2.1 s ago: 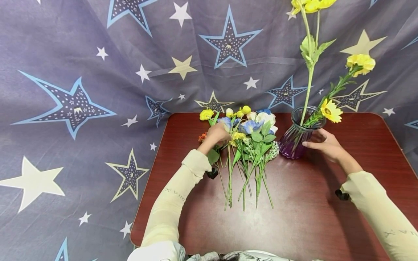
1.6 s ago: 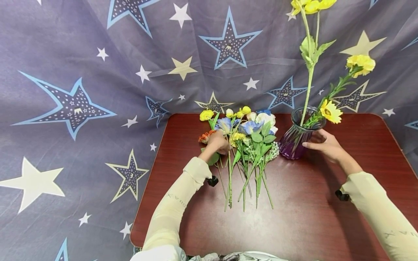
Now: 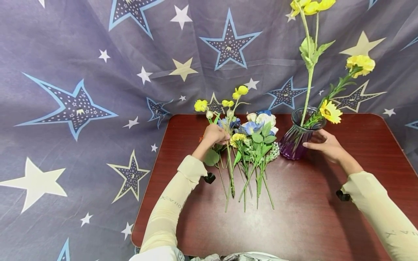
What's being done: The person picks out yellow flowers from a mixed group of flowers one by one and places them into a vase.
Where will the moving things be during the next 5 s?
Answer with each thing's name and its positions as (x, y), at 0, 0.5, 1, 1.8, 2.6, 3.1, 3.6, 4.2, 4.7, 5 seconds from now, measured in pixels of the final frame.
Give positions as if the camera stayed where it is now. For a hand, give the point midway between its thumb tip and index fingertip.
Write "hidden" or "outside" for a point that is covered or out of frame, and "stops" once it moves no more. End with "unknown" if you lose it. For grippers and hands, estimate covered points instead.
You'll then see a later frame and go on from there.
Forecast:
branched yellow poppy stem: (228, 131) (226, 127) (228, 120) (233, 105) (234, 86) (240, 76) (249, 57) (264, 39) (279, 37) (290, 39)
left hand: (221, 135) (222, 134) (225, 127) (230, 114) (230, 97) (236, 89) (245, 75) (262, 53) (277, 50) (286, 53)

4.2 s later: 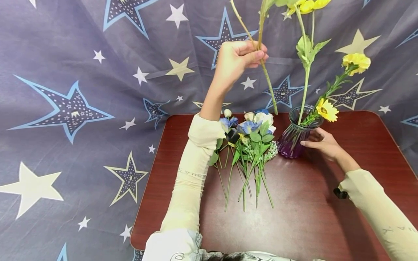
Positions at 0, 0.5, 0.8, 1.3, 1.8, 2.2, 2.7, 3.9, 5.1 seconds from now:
branched yellow poppy stem: (261, 38) (276, 36) (287, 38) (299, 43) (303, 53) (305, 54) (307, 61) (307, 76) (306, 90)
left hand: (259, 52) (274, 49) (283, 52) (294, 58) (298, 65) (298, 69) (297, 79) (294, 95) (293, 107)

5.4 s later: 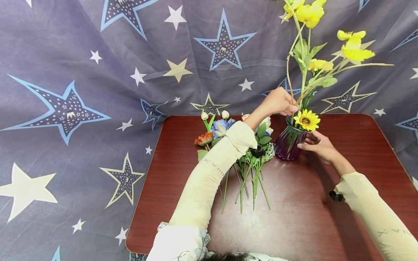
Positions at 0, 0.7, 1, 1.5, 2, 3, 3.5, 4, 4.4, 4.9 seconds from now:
branched yellow poppy stem: (303, 95) (303, 100) (304, 101) (306, 102) (309, 102) stops
left hand: (290, 111) (290, 114) (291, 112) (293, 107) (294, 106) (277, 106) (252, 115) (237, 126) (233, 135) (231, 144)

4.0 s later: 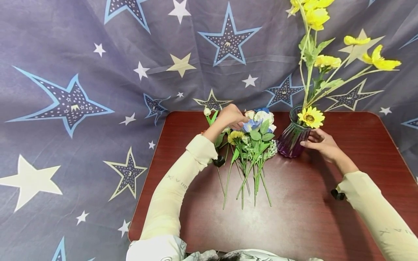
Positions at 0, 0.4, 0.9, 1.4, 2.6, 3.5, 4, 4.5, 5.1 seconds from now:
left hand: (241, 123) (236, 132) (234, 141) (234, 147) (237, 169) (232, 163) (235, 171) unknown

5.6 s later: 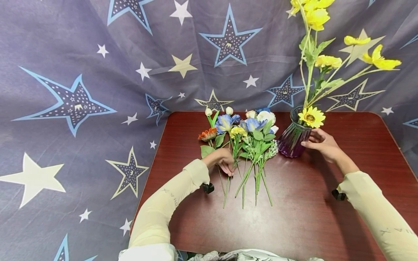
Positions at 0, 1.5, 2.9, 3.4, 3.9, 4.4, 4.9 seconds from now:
yellow carnation with leafy stem: (236, 146) (237, 122) (254, 90) (266, 79) (277, 71) (286, 66) (294, 69)
left hand: (227, 171) (227, 141) (243, 116) (256, 107) (269, 101) (282, 94) (291, 94)

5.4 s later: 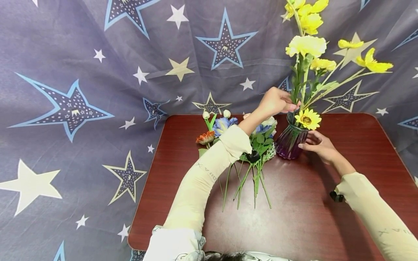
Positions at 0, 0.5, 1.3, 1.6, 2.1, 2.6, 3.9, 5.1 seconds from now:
yellow carnation with leafy stem: (298, 80) (301, 87) (306, 88) (307, 87) (307, 88) (308, 88) (308, 87) (314, 87)
left hand: (288, 101) (291, 110) (295, 114) (295, 113) (295, 111) (295, 110) stops

